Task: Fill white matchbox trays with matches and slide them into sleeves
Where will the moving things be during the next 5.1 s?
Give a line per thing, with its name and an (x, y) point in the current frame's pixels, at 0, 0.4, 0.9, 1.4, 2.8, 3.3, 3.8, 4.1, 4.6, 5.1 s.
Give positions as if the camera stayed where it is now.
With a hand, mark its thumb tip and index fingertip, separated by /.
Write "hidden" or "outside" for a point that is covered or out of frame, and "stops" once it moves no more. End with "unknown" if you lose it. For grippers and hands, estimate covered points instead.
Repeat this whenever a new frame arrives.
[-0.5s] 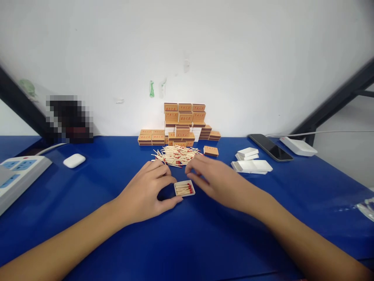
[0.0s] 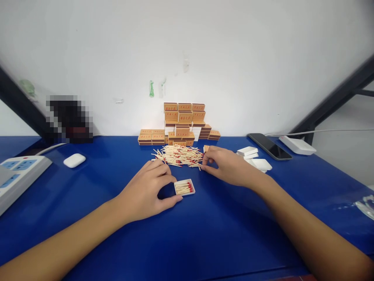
right hand: (203, 165)/(206, 168) (206, 161)/(209, 164) (195, 178)/(192, 183) (199, 166)/(196, 170) (199, 170)/(201, 174) (201, 162)/(202, 167) (201, 164)/(195, 164) (197, 164)/(197, 167) (189, 180)/(191, 183) (192, 181)/(191, 186)

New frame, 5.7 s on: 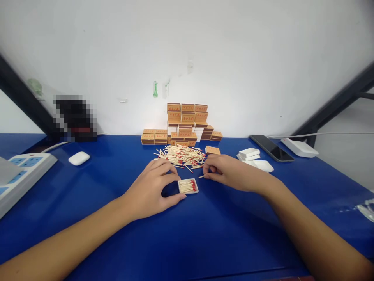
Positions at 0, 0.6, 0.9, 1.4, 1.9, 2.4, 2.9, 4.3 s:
right hand: (208, 174)/(209, 177) (201, 167)/(202, 172) (194, 168)/(196, 170) (197, 167)/(200, 171) (201, 165)/(202, 167) (200, 169)/(202, 171) (204, 173)/(208, 176) (192, 180)/(193, 185)

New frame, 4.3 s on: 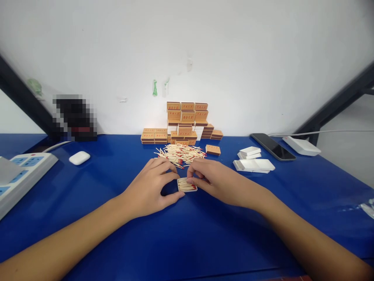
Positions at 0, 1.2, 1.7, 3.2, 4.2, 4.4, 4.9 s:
right hand: (192, 179)/(193, 184) (197, 166)/(197, 169) (194, 162)/(193, 166) (192, 178)/(193, 182) (211, 168)/(212, 169) (209, 170)/(211, 174) (193, 174)/(194, 179)

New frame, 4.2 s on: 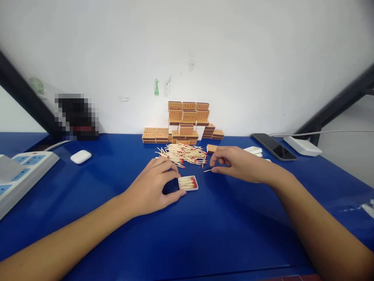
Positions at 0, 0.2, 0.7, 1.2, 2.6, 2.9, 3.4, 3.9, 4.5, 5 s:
left hand: (185, 192)/(183, 182) (185, 192)/(182, 182) (185, 191)/(183, 182) (184, 190)/(183, 181) (184, 191)/(184, 182) (184, 190)/(183, 180) (189, 199)/(176, 192) (187, 193)/(180, 192) (189, 196)/(184, 179) (185, 187)/(183, 173)
right hand: (212, 168)/(213, 169) (210, 170)/(212, 174) (194, 173)/(195, 178) (205, 162)/(201, 164) (205, 164)/(207, 168) (207, 156)/(209, 161) (191, 178)/(187, 177) (190, 171)/(194, 178) (209, 164)/(210, 164) (198, 169)/(196, 174)

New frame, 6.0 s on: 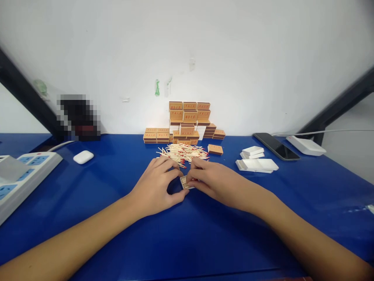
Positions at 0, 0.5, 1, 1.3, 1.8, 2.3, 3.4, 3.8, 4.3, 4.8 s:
left hand: (188, 188)/(185, 179) (186, 190)/(186, 180) (186, 188)/(185, 178) (186, 189)/(184, 179) (186, 191)/(185, 182) (186, 191)/(184, 182) (187, 195)/(187, 184) (188, 196)/(187, 185) (188, 195)/(187, 185) (186, 190)/(183, 181)
right hand: (191, 180)/(191, 185) (213, 162)/(208, 163) (197, 172)/(198, 177) (196, 175)/(196, 180) (202, 161)/(202, 164) (194, 163)/(198, 165) (205, 160)/(205, 163) (204, 161)/(200, 164) (202, 159)/(205, 164) (192, 180)/(192, 184)

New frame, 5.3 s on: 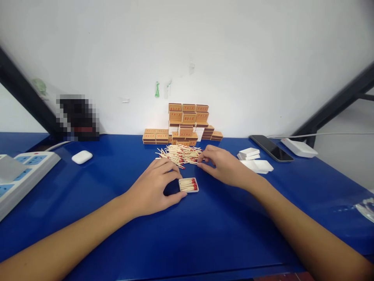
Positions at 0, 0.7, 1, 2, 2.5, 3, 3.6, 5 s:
white matchbox tray with matches: (189, 185) (187, 182) (187, 181) (187, 183) (188, 183) (187, 184) (187, 183) (188, 169)
orange matchbox sleeve: hidden hidden hidden hidden hidden hidden (159, 173) (171, 169)
left hand: (186, 193)/(185, 183) (185, 190)/(181, 182) (185, 189)/(182, 181) (185, 190)/(182, 182) (185, 192)/(183, 184) (184, 192)/(183, 183) (167, 180)/(165, 159) (172, 179)/(173, 164)
right hand: (200, 162)/(202, 165) (193, 181)/(192, 184) (195, 179)/(193, 182) (191, 184)/(192, 185) (192, 181)/(190, 184) (194, 180)/(193, 183) (215, 155)/(215, 151) (190, 176)/(188, 165)

